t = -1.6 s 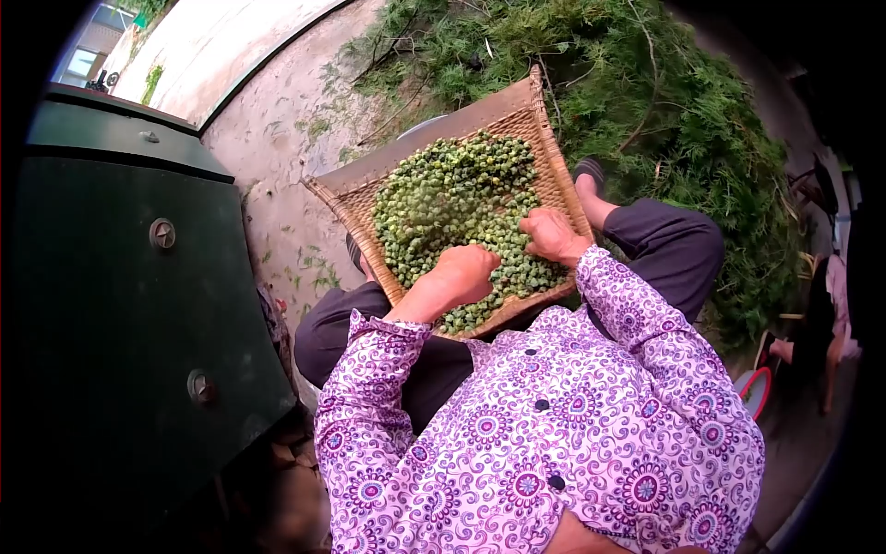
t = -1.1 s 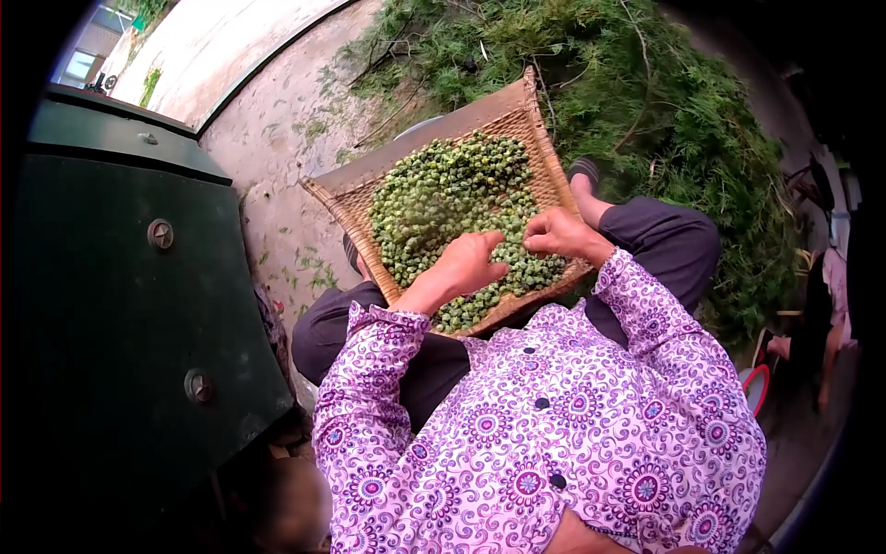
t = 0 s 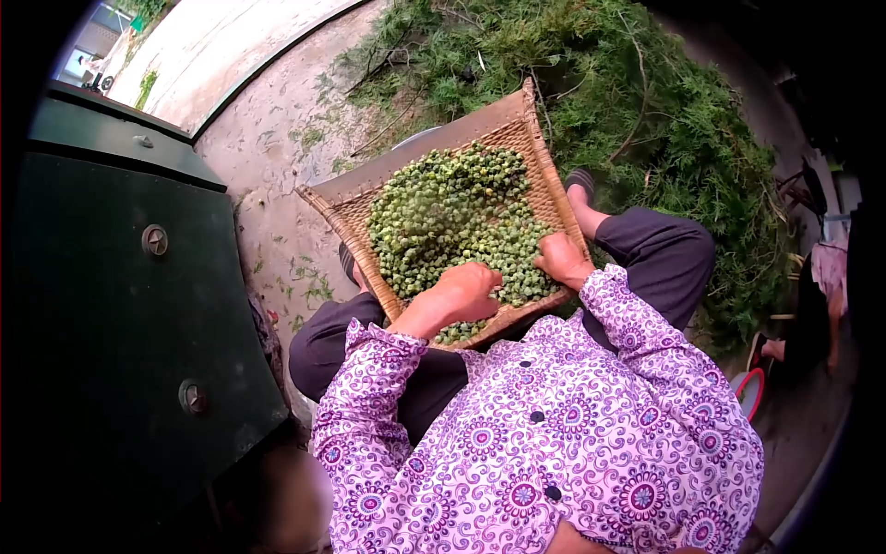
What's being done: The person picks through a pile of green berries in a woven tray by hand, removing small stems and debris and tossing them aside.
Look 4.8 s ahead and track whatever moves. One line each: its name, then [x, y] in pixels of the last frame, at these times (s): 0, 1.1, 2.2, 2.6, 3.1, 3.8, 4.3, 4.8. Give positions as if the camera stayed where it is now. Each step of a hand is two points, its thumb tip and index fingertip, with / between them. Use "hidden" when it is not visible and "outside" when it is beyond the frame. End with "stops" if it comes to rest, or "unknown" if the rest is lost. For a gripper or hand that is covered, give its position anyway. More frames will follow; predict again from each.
pile of green berries: [457, 229] [455, 233] [432, 248] [433, 232] [444, 239] [450, 243] stops
left hand: [493, 305]/[495, 284] [474, 279]/[473, 258] [341, 201]/[331, 182] [347, 189]/[334, 173] [367, 188]/[355, 171] [381, 200]/[368, 182] [391, 203]/[378, 182] [399, 216]/[388, 195]
right hand: [540, 260]/[547, 255] [525, 245]/[527, 244] [584, 166]/[582, 138] [399, 249]/[377, 215] [471, 274]/[462, 261] [499, 234]/[494, 228] [492, 231]/[492, 229] [486, 224]/[487, 222]

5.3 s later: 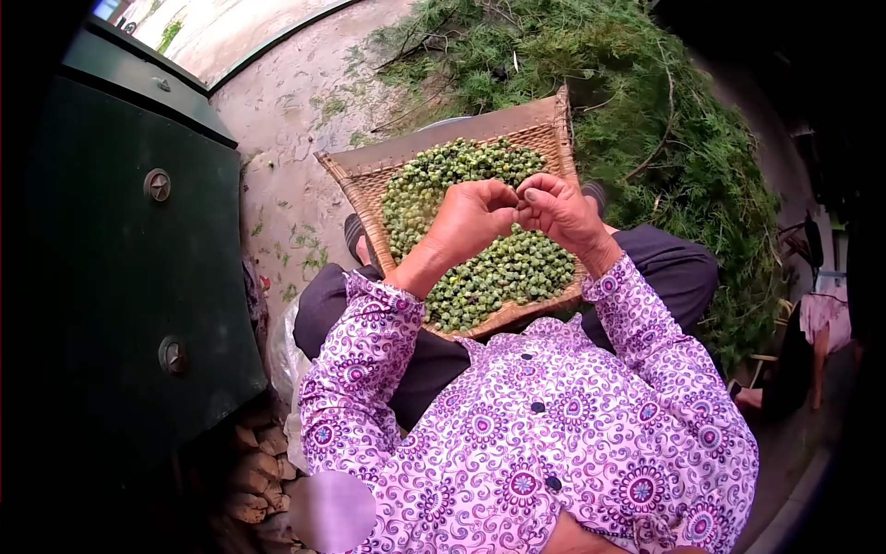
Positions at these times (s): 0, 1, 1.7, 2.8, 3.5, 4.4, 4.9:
pile of green berries: [473, 231] [509, 232] [484, 226] [524, 228] [501, 227] [498, 230] [484, 225]
left hand: [513, 212]/[518, 208] [533, 302]/[534, 283] [536, 307]/[525, 290] [565, 257]/[560, 248] [542, 305]/[536, 295] [534, 298]/[527, 291] [533, 299]/[527, 293]
right hand: [532, 191]/[522, 192] [634, 215]/[637, 200] [556, 258]/[554, 257] [567, 257]/[566, 258] [566, 257]/[560, 256] [569, 243]/[565, 243] [556, 254]/[551, 252]

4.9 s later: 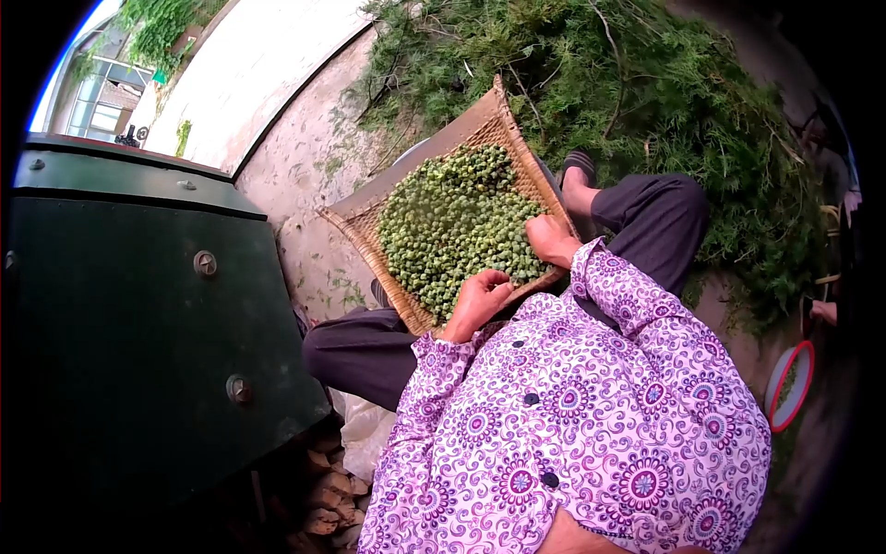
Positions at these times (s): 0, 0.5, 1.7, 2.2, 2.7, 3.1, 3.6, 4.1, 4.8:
pile of green berries: [458, 230] [458, 232] [460, 230] [449, 225] [449, 225] [466, 224] [467, 223] [507, 191] [507, 191]
left hand: [509, 286]/[507, 282] [509, 285]/[508, 279] [502, 285]/[500, 279] [500, 259]/[501, 257] [502, 257]/[502, 257] [502, 274]/[493, 259] [453, 263]/[447, 255] [497, 211]/[498, 206] [561, 110]/[560, 107]
right hand: [540, 237]/[536, 236] [542, 243]/[541, 244] [535, 244]/[534, 244] [511, 268]/[512, 267] [519, 251]/[522, 245] [615, 101]/[619, 64] [558, 122]/[554, 97] [516, 211]/[498, 194] [526, 201]/[525, 191]

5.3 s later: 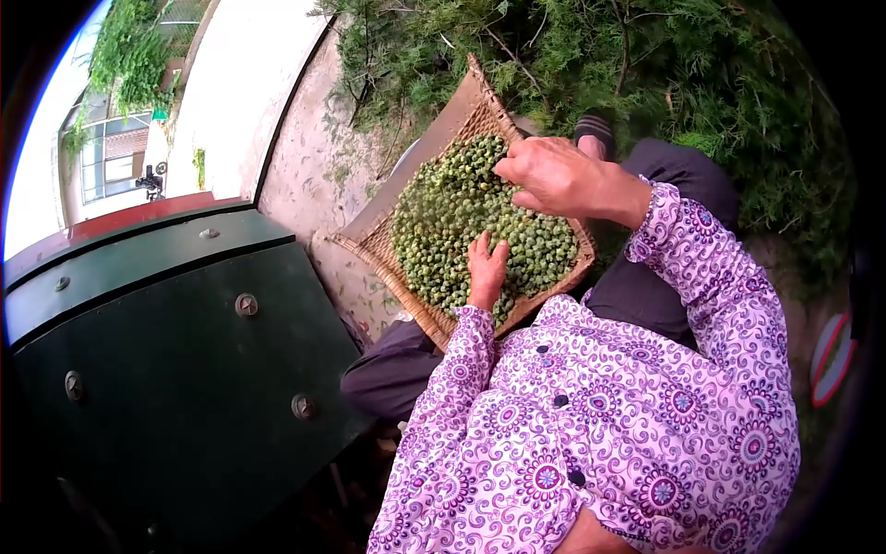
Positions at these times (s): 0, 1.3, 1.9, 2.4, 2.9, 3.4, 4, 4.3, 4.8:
pile of green berries: [475, 226] [476, 228] [479, 224] [478, 226] [495, 234] [495, 234] [477, 226] stops
left hand: [503, 242]/[486, 231] [477, 235]/[474, 231] [483, 229]/[472, 228] [474, 228]/[475, 231] [473, 224]/[473, 224] [469, 142]/[470, 130] [487, 215]/[479, 210] [517, 236]/[503, 219] [479, 253]/[480, 246]
right hand: [520, 199]/[521, 178] [520, 196]/[521, 177] [524, 193]/[525, 180] [525, 190]/[524, 177] [524, 194]/[525, 173] [538, 158]/[535, 150] [532, 170]/[533, 166] stops

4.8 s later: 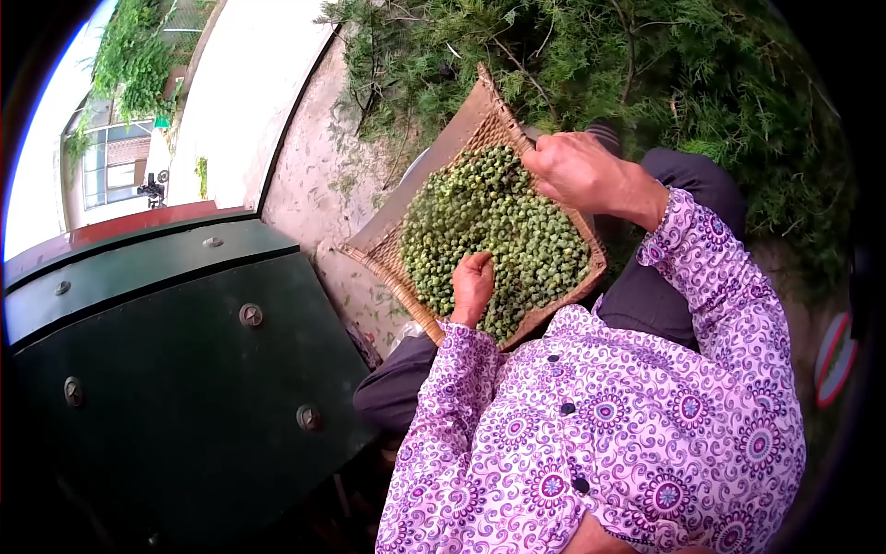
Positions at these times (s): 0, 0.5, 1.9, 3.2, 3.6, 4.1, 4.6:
left hand: [490, 262]/[490, 255] [492, 249]/[493, 242] [505, 249]/[506, 241] [429, 269]/[427, 266] [425, 277]/[404, 266] [473, 265]/[444, 242] [549, 304]/[541, 269]
right hand: [545, 182]/[546, 170] [552, 179]/[551, 177] [530, 237]/[525, 220] [519, 243]/[510, 221] [521, 251]/[509, 230] [516, 245]/[509, 223] [520, 232]/[512, 210]

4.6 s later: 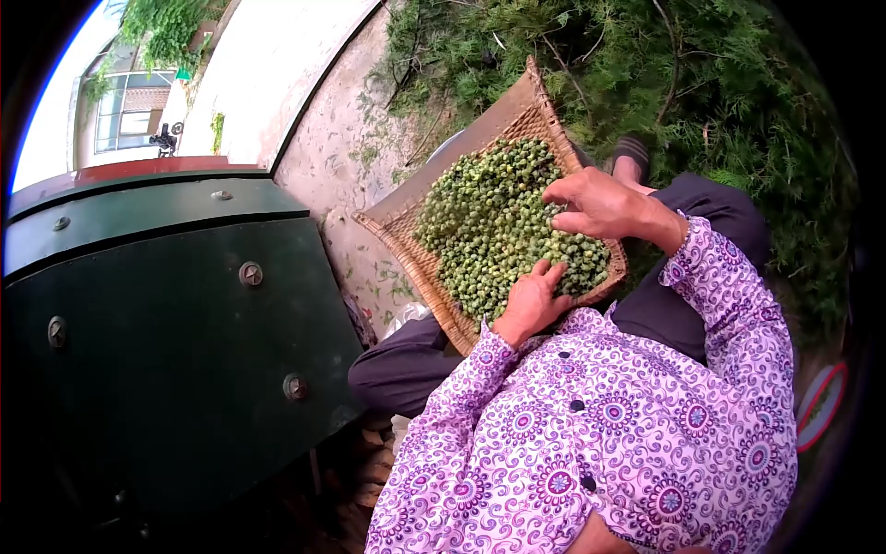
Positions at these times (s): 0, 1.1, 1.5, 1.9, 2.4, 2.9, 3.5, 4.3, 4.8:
left hand: [566, 300]/[564, 264] [485, 257]/[486, 253] [470, 264]/[469, 261] [493, 261]/[492, 258] [380, 257]/[375, 251] [299, 206]/[308, 196] [298, 209]/[306, 191] [321, 202]/[335, 185] [322, 205]/[334, 188]
right hand: [558, 221]/[551, 200] [561, 223]/[551, 199] [567, 205]/[562, 187] [512, 261]/[500, 246] [541, 259]/[537, 254] [558, 235]/[557, 221] [544, 229]/[548, 191] [545, 297]/[535, 295] [509, 262]/[508, 255]

